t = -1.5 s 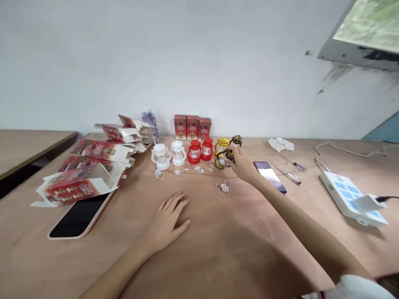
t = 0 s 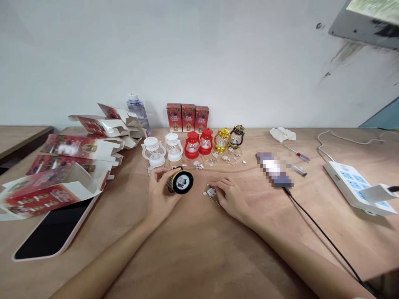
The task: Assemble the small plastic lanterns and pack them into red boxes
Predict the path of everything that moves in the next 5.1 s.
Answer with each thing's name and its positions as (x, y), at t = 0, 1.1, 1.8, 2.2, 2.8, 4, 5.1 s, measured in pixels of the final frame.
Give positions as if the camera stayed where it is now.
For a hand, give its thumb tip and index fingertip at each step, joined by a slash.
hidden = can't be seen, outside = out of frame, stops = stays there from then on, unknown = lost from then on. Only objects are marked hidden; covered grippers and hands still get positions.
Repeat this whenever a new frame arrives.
left hand: (183, 184)/(180, 170) (188, 189)/(183, 170) (191, 190)/(186, 173) (188, 190)/(186, 169) (189, 190)/(187, 170) (181, 187)/(177, 174) (184, 196)/(188, 177)
right hand: (217, 189)/(207, 187) (209, 179)/(208, 183) (190, 183)/(190, 187) (209, 176)/(204, 177) (201, 193)/(202, 194) (215, 190)/(211, 189) (191, 181)/(192, 183)

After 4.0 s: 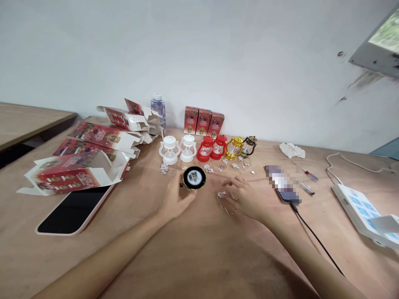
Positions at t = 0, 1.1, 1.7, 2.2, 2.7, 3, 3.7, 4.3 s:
black and gold lantern: (193, 179) (201, 186) (202, 187) (198, 180) (199, 181) (198, 182) (200, 182) (201, 186)
small white battery cover: (221, 194) (221, 194) (221, 194) (221, 194) (219, 181) (201, 183) (201, 183) (204, 186)
left hand: (194, 187)/(192, 174) (197, 196)/(203, 178) (197, 197)/(203, 179) (194, 189)/(196, 173) (194, 191)/(198, 175) (194, 192)/(197, 175) (196, 192)/(198, 177) (197, 194)/(200, 178)
right hand: (224, 195)/(220, 193) (208, 182)/(208, 184) (212, 186)/(204, 187) (232, 195)/(221, 192) (218, 186)/(217, 180) (206, 190)/(199, 186) (209, 189)/(199, 188) (200, 188)/(207, 172)

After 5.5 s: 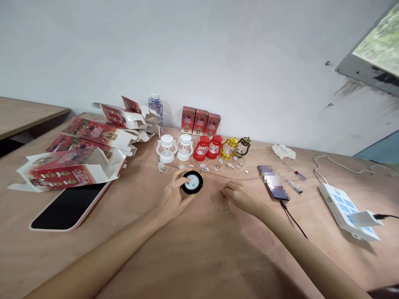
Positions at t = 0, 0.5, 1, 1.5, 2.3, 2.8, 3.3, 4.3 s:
black and gold lantern: (191, 183) (194, 183) (195, 185) (197, 186) (198, 184) (197, 188) (187, 173) (190, 174)
thin wire lantern handle: (220, 206) (220, 206) (220, 206) (220, 206) (220, 206) (220, 206) (221, 200) (213, 214)
small white battery cover: (193, 182) (195, 182) (196, 185) (197, 187) (199, 184) (197, 189) (171, 172) hidden
left hand: (193, 189)/(192, 182) (193, 190)/(194, 183) (193, 191)/(196, 187) (194, 191)/(198, 185) (192, 190)/(198, 181) (197, 193)/(200, 178) (185, 175)/(170, 163) (186, 172)/(180, 171)
right hand: (227, 193)/(225, 198) (225, 187)/(224, 190) (207, 184)/(202, 184) (206, 185)/(200, 183) (205, 187)/(199, 185) (196, 185)/(205, 182) (226, 210)/(223, 212) (219, 199)/(216, 204)

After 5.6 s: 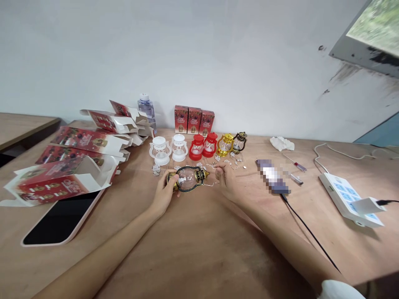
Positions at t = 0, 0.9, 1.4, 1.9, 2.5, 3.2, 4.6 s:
black and gold lantern: (188, 179) (186, 176) (186, 177) (187, 180) (189, 182) (191, 185) (213, 191)
thin wire lantern handle: (211, 176) (211, 177) (211, 177) (210, 180) (210, 184) (210, 189) (228, 196)

